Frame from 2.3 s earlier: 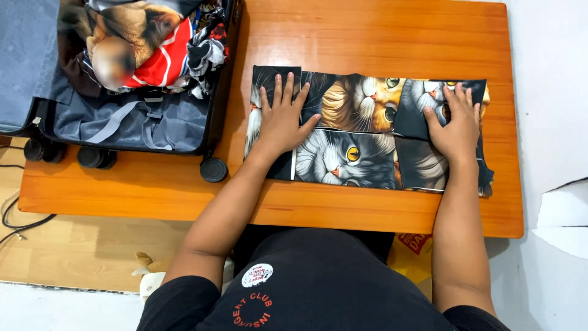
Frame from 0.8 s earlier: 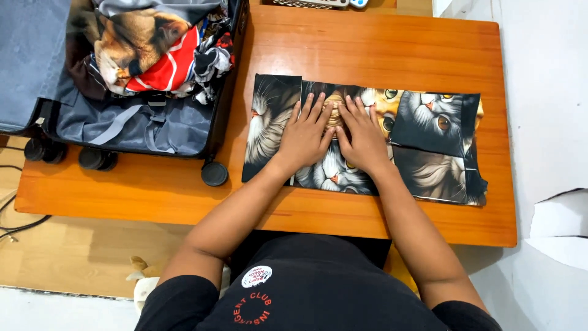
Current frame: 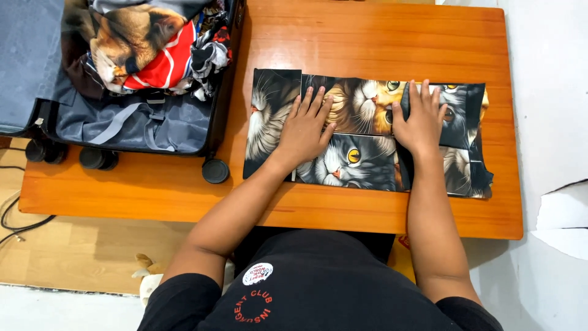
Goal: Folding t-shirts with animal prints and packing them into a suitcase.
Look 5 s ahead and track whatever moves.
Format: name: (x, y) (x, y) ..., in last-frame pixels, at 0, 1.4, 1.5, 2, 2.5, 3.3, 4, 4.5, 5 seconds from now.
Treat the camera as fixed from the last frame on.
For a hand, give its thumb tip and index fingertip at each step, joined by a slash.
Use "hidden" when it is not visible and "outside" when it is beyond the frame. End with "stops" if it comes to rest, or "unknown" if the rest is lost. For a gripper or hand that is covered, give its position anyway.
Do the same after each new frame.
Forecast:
left hand: (333, 124)/(329, 95) (334, 124)/(325, 100) (333, 124)/(325, 99) (334, 125)/(323, 102) (334, 125)/(325, 101) (337, 133)/(331, 101) (349, 119)/(348, 81) (368, 111)/(364, 80) (347, 95)/(345, 75)
right hand: (395, 103)/(413, 80) (357, 120)/(369, 92) (358, 120)/(368, 92) (358, 120)/(368, 92) (358, 119)/(368, 93) (338, 125)/(343, 100) (365, 115)/(376, 77) (385, 93)/(375, 76) (377, 95)/(371, 80)

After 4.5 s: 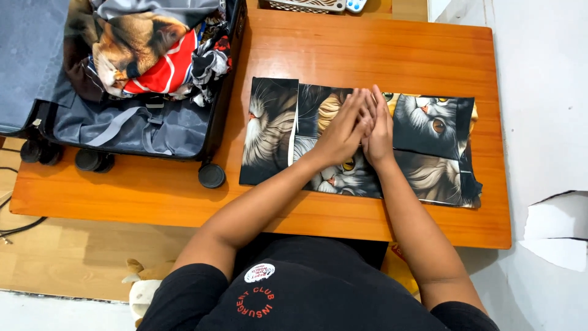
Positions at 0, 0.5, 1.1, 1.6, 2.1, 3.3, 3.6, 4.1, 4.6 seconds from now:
left hand: (366, 120)/(362, 90) (346, 104)/(344, 85) (333, 99)/(314, 81) (360, 122)/(360, 94) (357, 130)/(350, 101) (354, 130)/(343, 98) (354, 130)/(343, 100) (352, 131)/(340, 100) (347, 127)/(341, 96)
right hand: (382, 103)/(373, 87) (375, 105)/(369, 90) (370, 107)/(367, 92) (367, 108)/(364, 92) (366, 110)/(364, 93) (470, 108)/(467, 95) (462, 117)/(466, 102) (470, 102)/(488, 76) (349, 123)/(351, 101)

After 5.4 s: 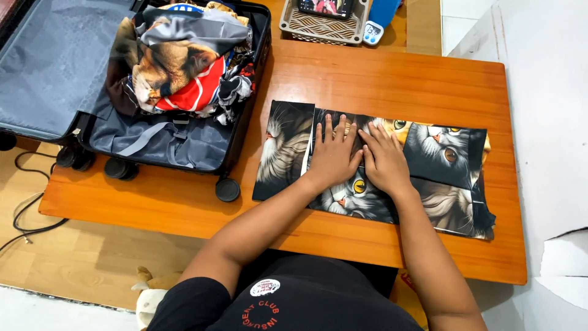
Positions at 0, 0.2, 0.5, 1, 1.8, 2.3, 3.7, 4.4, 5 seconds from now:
left hand: (361, 152)/(353, 122) (360, 151)/(352, 123) (359, 150)/(353, 123) (358, 150)/(353, 123) (360, 149)/(352, 123) (360, 149)/(352, 123) (333, 124)/(326, 100) stops
right hand: (365, 148)/(361, 132) (367, 148)/(361, 132) (366, 149)/(361, 131) (363, 150)/(361, 131) (362, 152)/(360, 131) (361, 151)/(360, 131) (360, 152)/(361, 132) (465, 145)/(488, 134) (404, 142)/(418, 122)

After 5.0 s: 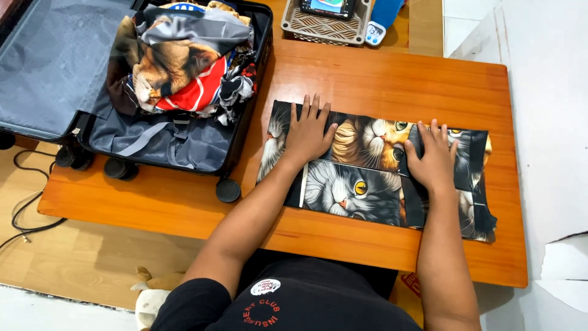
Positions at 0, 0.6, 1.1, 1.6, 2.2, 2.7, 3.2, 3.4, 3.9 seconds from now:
right hand: (406, 144)/(420, 123) (437, 141)/(459, 129) (397, 144)/(412, 124) (414, 139)/(425, 123) (436, 138)/(453, 127) (429, 141)/(451, 127) (386, 147)/(397, 124) stops

